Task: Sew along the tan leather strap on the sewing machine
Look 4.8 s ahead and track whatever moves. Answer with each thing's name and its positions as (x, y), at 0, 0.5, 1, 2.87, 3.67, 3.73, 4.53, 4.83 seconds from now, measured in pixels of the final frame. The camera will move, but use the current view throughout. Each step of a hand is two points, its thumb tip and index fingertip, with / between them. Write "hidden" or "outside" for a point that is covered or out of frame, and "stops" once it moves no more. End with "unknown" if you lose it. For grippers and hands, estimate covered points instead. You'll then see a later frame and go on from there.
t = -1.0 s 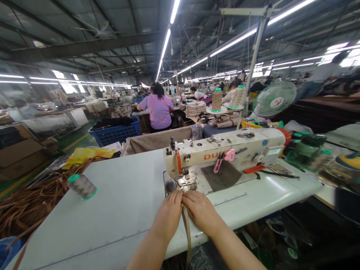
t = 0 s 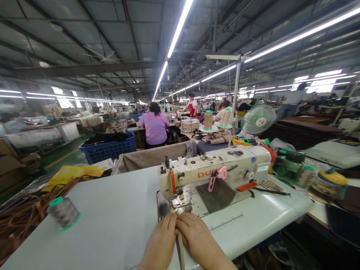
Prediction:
long tan leather strap: (179, 239) (179, 240) (179, 240) (178, 245) (177, 244) (174, 245) (178, 239) (178, 238)
right hand: (176, 230)/(169, 221) (175, 230)/(169, 222) (174, 231)/(169, 222) (173, 231)/(174, 231) (173, 230)/(175, 231) (173, 230)/(175, 230) (173, 230)/(170, 223) (174, 229)/(170, 223)

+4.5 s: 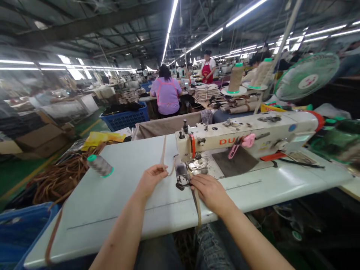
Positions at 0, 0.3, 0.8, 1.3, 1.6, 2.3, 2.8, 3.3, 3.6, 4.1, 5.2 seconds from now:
left hand: (168, 173)/(167, 168) (167, 173)/(167, 165) (168, 175)/(164, 157) (169, 178)/(163, 156) (169, 177)/(162, 156) (168, 174)/(165, 161) (169, 174)/(168, 166) (168, 173)/(168, 166) (167, 171)/(167, 166) (167, 172)/(166, 164) (165, 170)/(166, 169)

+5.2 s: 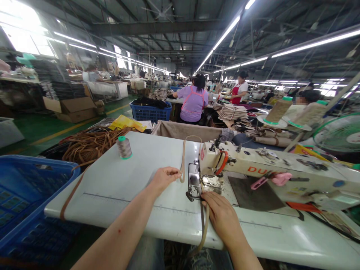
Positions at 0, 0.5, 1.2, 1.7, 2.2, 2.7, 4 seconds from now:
left hand: (181, 175)/(180, 173) (182, 177)/(180, 177) (181, 173)/(179, 171) (179, 167)/(177, 171) (177, 166)/(181, 166) (180, 169)/(181, 171) (177, 168)/(179, 165)

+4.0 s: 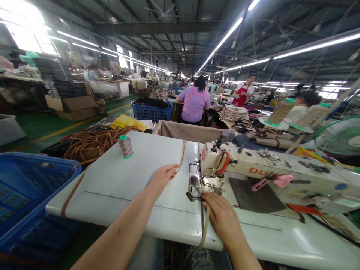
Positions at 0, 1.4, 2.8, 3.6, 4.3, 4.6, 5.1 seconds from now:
left hand: (178, 168)/(180, 165) (172, 167)/(176, 167) (163, 165)/(165, 165) stops

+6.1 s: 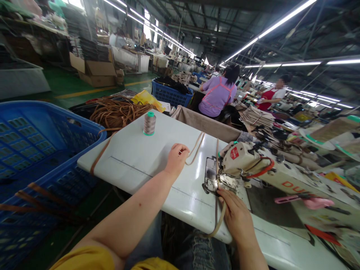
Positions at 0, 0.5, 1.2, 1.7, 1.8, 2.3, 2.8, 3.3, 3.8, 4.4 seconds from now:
left hand: (184, 151)/(188, 153) (184, 151)/(187, 153) (183, 151)/(186, 153) (184, 152)/(186, 154) (184, 152)/(186, 153) (184, 152)/(185, 153) (184, 152)/(185, 153) (184, 151)/(185, 154) (182, 155)/(186, 155) (150, 158)/(151, 156)

